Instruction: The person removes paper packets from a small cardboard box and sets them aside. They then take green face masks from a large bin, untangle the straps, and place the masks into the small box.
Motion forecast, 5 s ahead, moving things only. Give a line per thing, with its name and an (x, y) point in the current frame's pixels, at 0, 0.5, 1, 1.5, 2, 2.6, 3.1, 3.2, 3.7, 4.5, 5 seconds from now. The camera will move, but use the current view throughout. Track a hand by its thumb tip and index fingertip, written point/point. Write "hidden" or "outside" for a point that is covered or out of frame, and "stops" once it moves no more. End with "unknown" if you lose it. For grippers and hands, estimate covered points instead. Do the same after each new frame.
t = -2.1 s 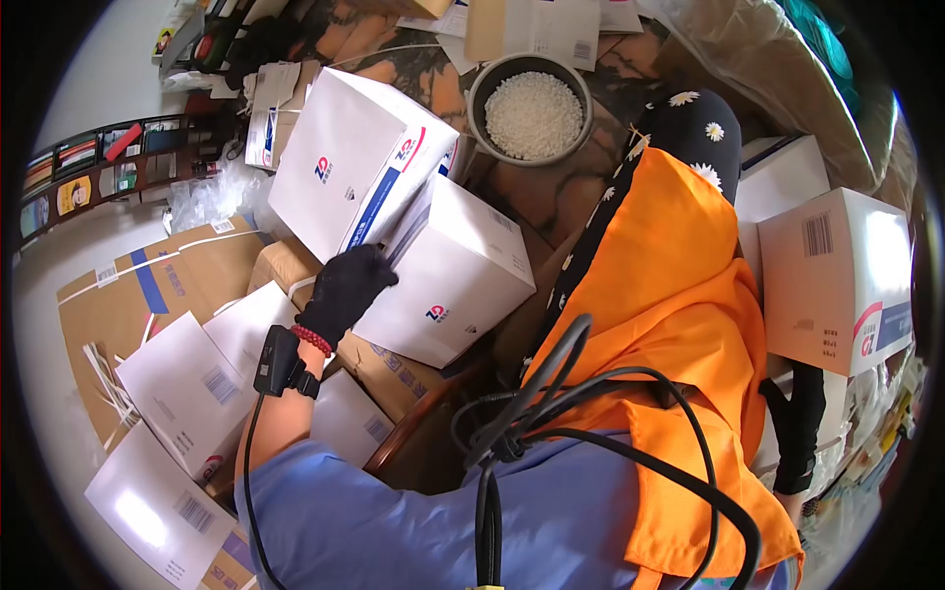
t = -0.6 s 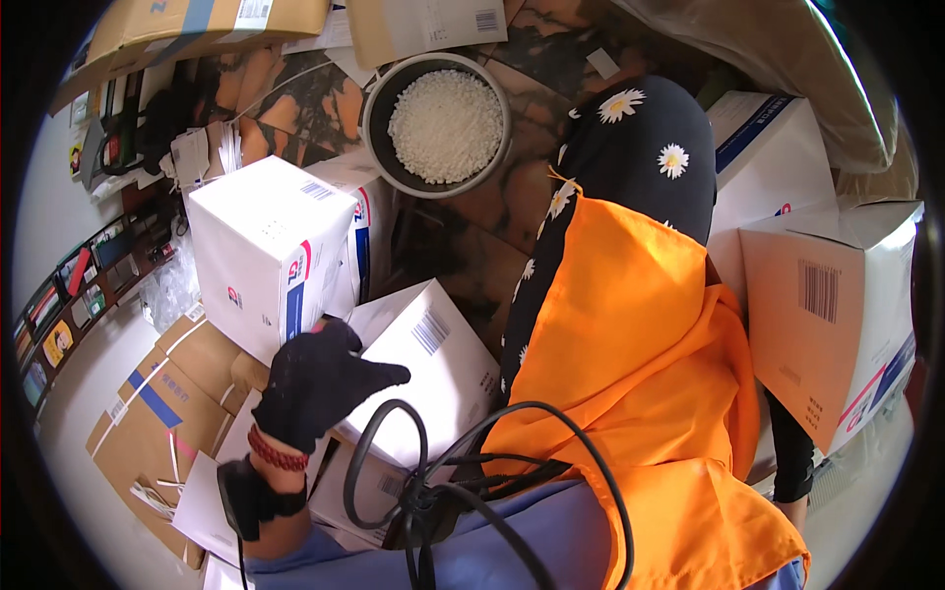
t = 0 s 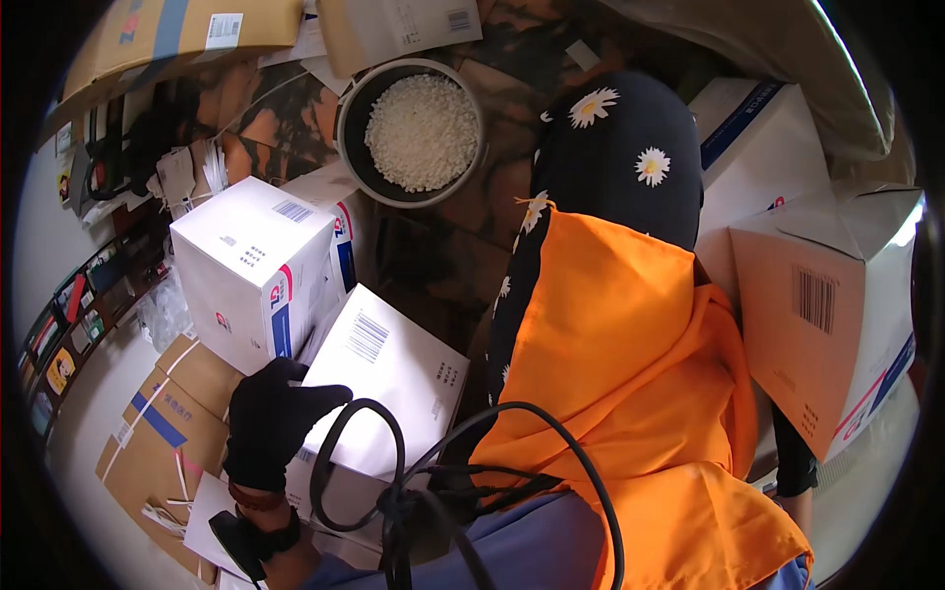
closed white carton with blue stripe: (381, 386) (373, 388) (357, 434) outside (191, 581) (212, 573) hidden hidden hidden hidden hidden
white carton of mask packets: (824, 317) (825, 288) (824, 258) (822, 229) (835, 241) (836, 291) (827, 252) (840, 269) (826, 247) (902, 278) (855, 357)
left hand: (345, 412)/(309, 383) (362, 424)/(326, 392) (368, 448)/(334, 437) (225, 582)/(190, 533) (145, 516)/(122, 494) (209, 444)/(205, 428) (225, 481)/(226, 469) (268, 438)/(268, 429) (546, 418)/(542, 372) (848, 325)/(898, 253) (728, 269)/(760, 194)

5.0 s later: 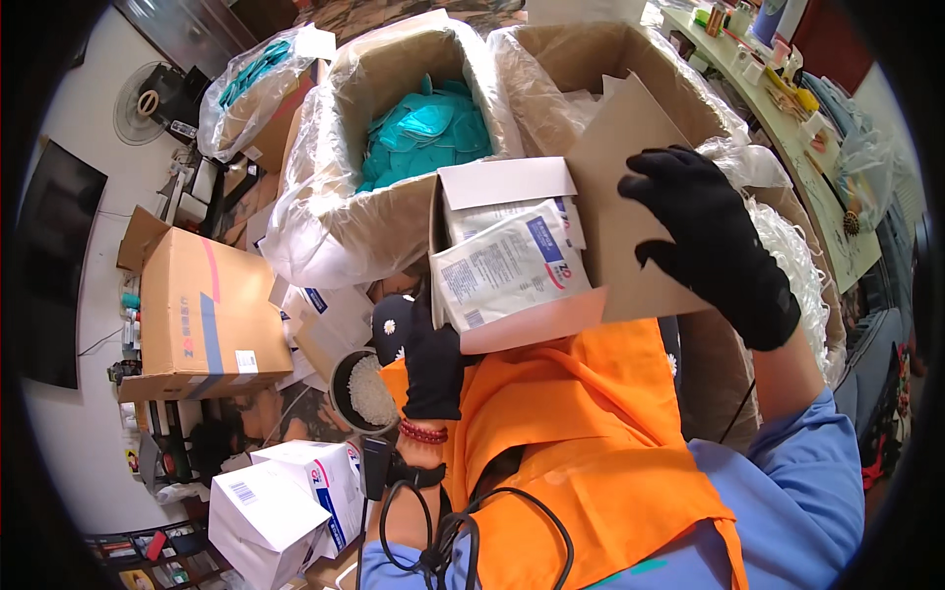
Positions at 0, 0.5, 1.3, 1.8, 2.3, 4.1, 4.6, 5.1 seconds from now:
white carton of mask packets: (514, 258) (527, 255) (495, 249) (496, 249) (511, 242) (509, 248) (512, 248) (511, 260)
white paper mask packet: (511, 270) (524, 269) (498, 257) (495, 258) (511, 253) (522, 273) stops
white paper mask packet: (502, 218) (508, 217) (458, 217) (456, 219) (487, 210) (490, 196) (493, 189) (500, 197)
left hand: (444, 323)/(433, 287) (458, 332)/(439, 297) (462, 332)/(422, 287) (454, 337)/(433, 302) (476, 311)/(457, 281) (449, 143)/(447, 143) (510, 145)/(510, 142) (499, 138)/(491, 142)
right hand: (652, 245)/(634, 185) (697, 193)/(658, 168) (615, 320)/(612, 253) (583, 209)/(602, 175) (560, 223)/(571, 198) (548, 357)/(553, 353) stops

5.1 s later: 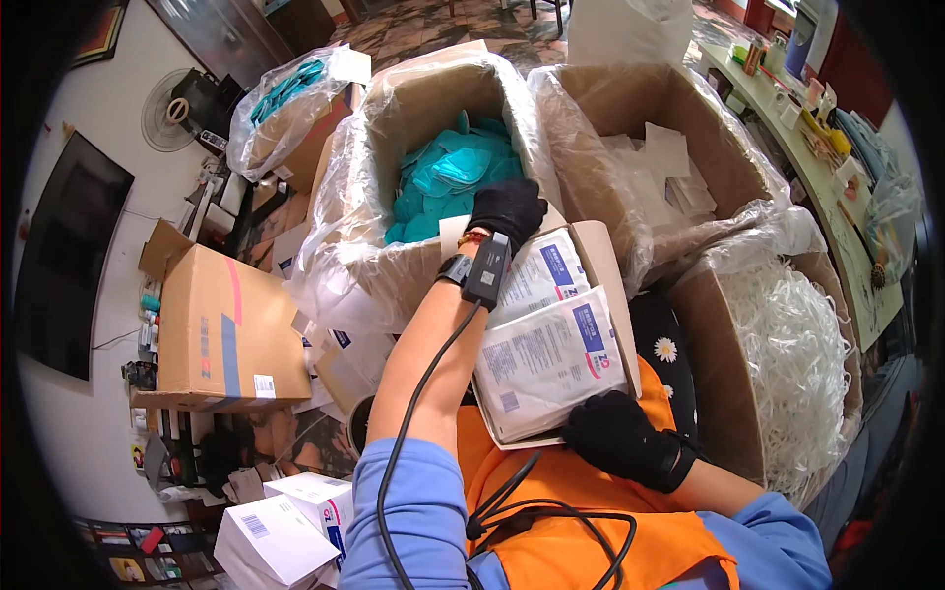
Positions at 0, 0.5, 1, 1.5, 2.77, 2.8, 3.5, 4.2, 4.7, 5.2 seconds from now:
white paper mask packet: (552, 358) (552, 358) (552, 358) (552, 358) (582, 444) (584, 446) (595, 497) (565, 512) (634, 457) (608, 489)
white paper mask packet: hidden hidden hidden hidden (582, 410) (582, 410) (582, 410) (582, 410) (582, 410) (560, 407)
left hand: (542, 196)/(533, 199) (538, 193)/(536, 191) (534, 214)/(546, 182) (532, 256)/(541, 222) (496, 386)/(492, 380) (513, 394)/(506, 389) (557, 445)/(557, 445) (481, 425)/(484, 401) (496, 405)/(493, 379) (503, 403)/(510, 349)
right hand: (576, 438)/(581, 434) (577, 436)/(583, 432) (575, 441)/(584, 428) (603, 433)/(598, 421) (624, 383)/(622, 372) (625, 388)/(623, 377) (569, 460)/(570, 451) (564, 562)/(556, 555) (559, 482)/(560, 471) (571, 406)/(552, 364)

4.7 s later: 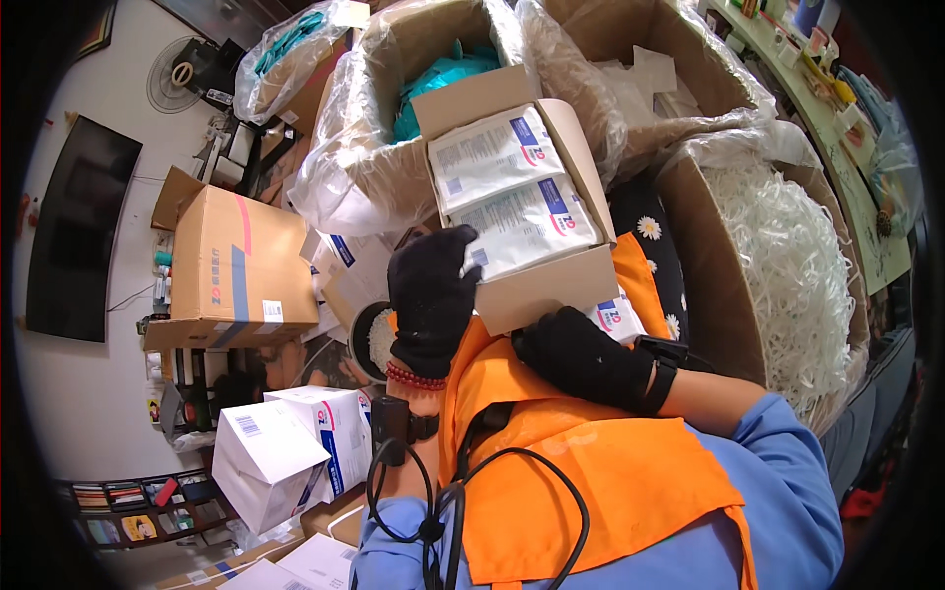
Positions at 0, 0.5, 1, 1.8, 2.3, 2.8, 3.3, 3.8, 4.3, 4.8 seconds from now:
white paper mask packet: (608, 323) (571, 337) stops
white paper mask packet: (527, 227) (510, 247) (500, 238) (497, 262) (535, 254) (497, 239) (495, 247) (540, 248) (545, 282) (562, 330)
left hand: (459, 271)/(451, 238) (473, 278)/(475, 224) (451, 243)/(459, 221) (478, 221)/(483, 218) (454, 206)/(452, 199) (422, 199)/(420, 182) (446, 227)/(446, 220) (486, 208)/(487, 201) (444, 193)/(455, 207) (471, 223)/(452, 186)
right hand: (535, 360)/(534, 347) (536, 271)/(509, 223) (550, 218)/(537, 201) (505, 246)/(504, 239) (517, 307)/(516, 296) (524, 236)/(514, 214) (500, 239)/(503, 215) (505, 269)/(507, 264) (516, 342)/(517, 329) (560, 403)/(550, 385)

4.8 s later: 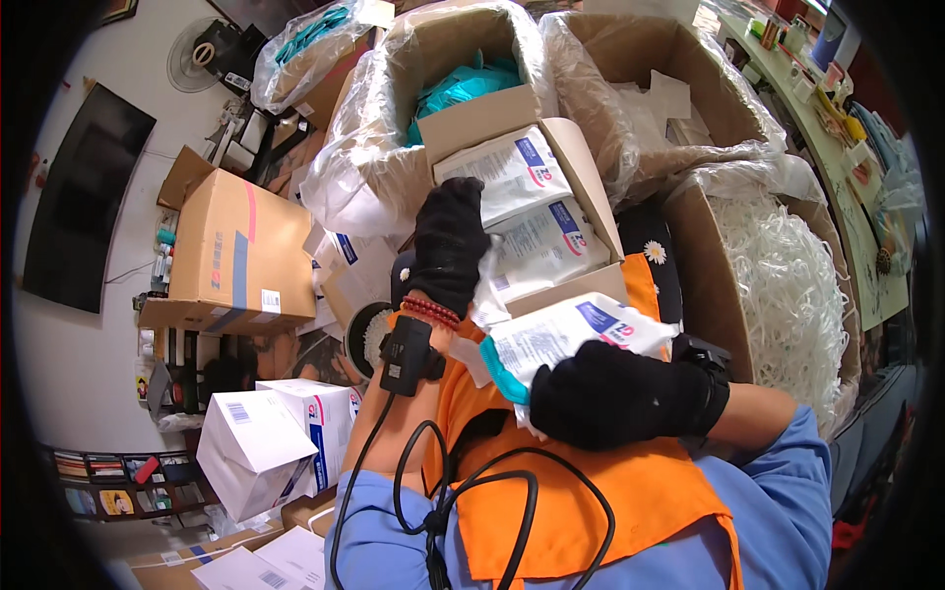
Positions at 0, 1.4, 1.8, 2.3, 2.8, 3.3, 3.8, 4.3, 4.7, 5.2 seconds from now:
white paper mask packet: (543, 246) (559, 232) (568, 239) (580, 312) (572, 313) (559, 328) (590, 305) (574, 317) (569, 333) (574, 336)
white paper mask packet: (503, 174) (503, 174) (503, 174) (503, 174) (503, 174) (503, 174) (503, 174) (503, 174) (503, 174) (513, 148)
left hand: (496, 231)/(483, 193) (532, 225)/(535, 204) (547, 217)/(539, 194) (553, 234)/(558, 236) (535, 253)/(541, 241) (486, 209)/(499, 228) (475, 206)/(484, 167) (491, 205)/(486, 157) (501, 201)/(493, 157) (500, 185)/(494, 154)
right hand: (561, 410)/(554, 391) (574, 229)/(573, 192) (572, 204)/(574, 189) (561, 258)/(563, 251) (554, 325)/(560, 321) (552, 390)/(563, 376) (537, 363)/(533, 342) (522, 396)/(513, 345) (533, 374)/(536, 343) (541, 369)/(527, 333)

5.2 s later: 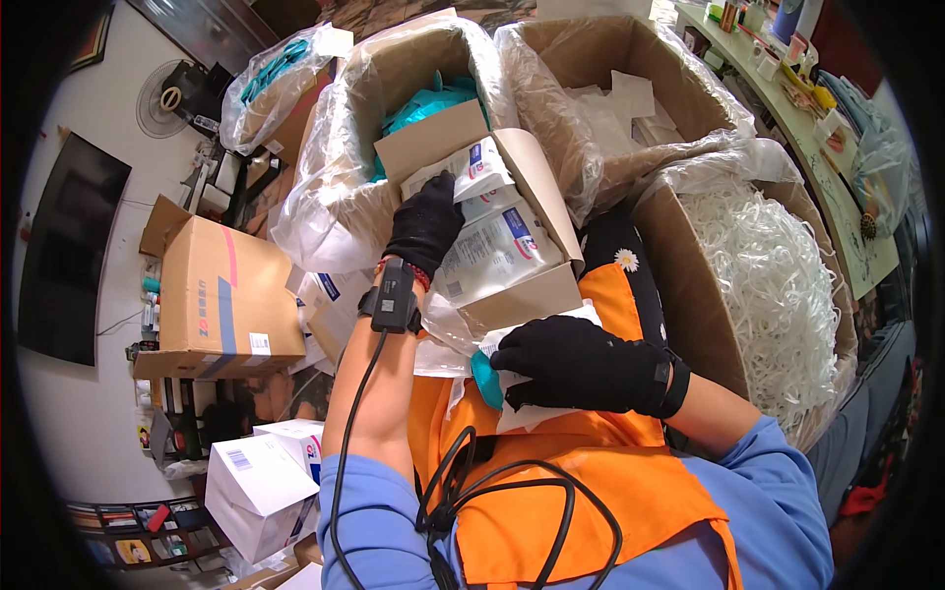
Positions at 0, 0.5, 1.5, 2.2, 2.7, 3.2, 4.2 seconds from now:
white paper mask packet: (462, 176) (449, 183) (523, 359) (521, 345) (485, 325) (478, 292) (479, 211)
green face mask with white straps: hidden hidden (520, 334) (497, 312) (484, 301) (497, 266) (496, 217)
left hand: (457, 212)/(447, 181) (423, 202)/(430, 183) (493, 265)/(487, 266) (503, 277)/(502, 248) (436, 223)/(436, 229) (492, 272)/(481, 213) (487, 252)/(483, 235)
right hand: (517, 399)/(499, 365) (527, 364)/(512, 333) (509, 286)/(510, 269) (520, 325)/(520, 316) (516, 350)/(519, 342) (535, 262)/(541, 250) (569, 195)/(563, 190)

